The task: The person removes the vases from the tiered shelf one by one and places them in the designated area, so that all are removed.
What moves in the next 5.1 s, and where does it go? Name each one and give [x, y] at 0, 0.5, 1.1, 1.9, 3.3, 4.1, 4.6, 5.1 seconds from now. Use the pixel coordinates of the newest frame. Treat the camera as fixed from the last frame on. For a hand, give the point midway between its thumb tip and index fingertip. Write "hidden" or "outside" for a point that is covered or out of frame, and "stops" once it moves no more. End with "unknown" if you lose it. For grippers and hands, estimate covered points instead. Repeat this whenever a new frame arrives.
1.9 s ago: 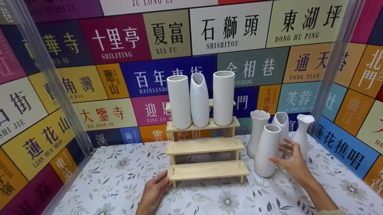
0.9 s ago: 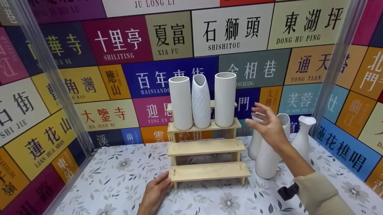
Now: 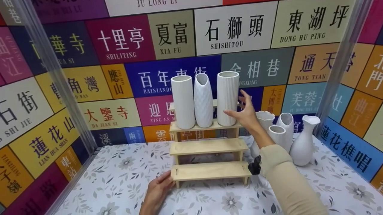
wide white ribbed cylindrical vase: [227, 99] [228, 99] [228, 100] [244, 98] [319, 129] [308, 146] [299, 150] [296, 152]
right hand: [237, 97] [234, 97] [234, 97] [251, 98] [321, 128] [315, 142] [307, 147] [303, 148]

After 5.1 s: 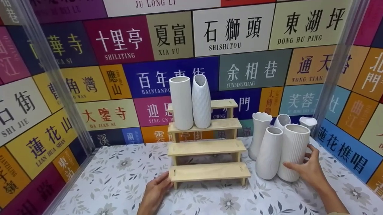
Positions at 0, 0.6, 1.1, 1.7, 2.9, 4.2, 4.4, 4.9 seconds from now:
right hand: [300, 149] [300, 150] [301, 151] [314, 135] [249, 116] [213, 97] [211, 97] [207, 99]

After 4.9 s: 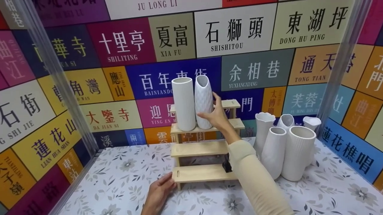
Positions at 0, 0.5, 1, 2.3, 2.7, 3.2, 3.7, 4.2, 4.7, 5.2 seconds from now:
white diamond-textured vase with slanted mouth: [204, 102] [204, 103] [212, 101] [254, 140] [274, 144] [298, 139] [335, 135] [342, 142] [325, 151] [321, 155]
right hand: [209, 100] [209, 99] [217, 99] [262, 137] [282, 139] [304, 137] [341, 133] [348, 138] [334, 148] [329, 151]

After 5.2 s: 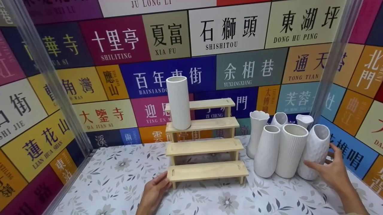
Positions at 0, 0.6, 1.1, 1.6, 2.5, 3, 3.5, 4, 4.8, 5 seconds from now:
right hand: [321, 148] [321, 149] [322, 150] [339, 133] [268, 131] [234, 120] [214, 107] [199, 102] [189, 101] [188, 101]

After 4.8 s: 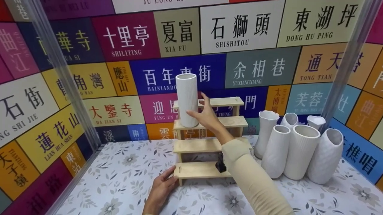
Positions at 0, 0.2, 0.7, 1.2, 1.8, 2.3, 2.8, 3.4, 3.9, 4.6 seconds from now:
white finely ribbed cylindrical vase: [188, 100] [188, 100] [188, 101] [186, 104] [204, 114] [230, 131] [252, 150] [279, 164] [288, 170] [289, 171]
right hand: [198, 99] [197, 99] [194, 100] [193, 103] [211, 114] [236, 133] [257, 150] [283, 160] [294, 165] [295, 167]

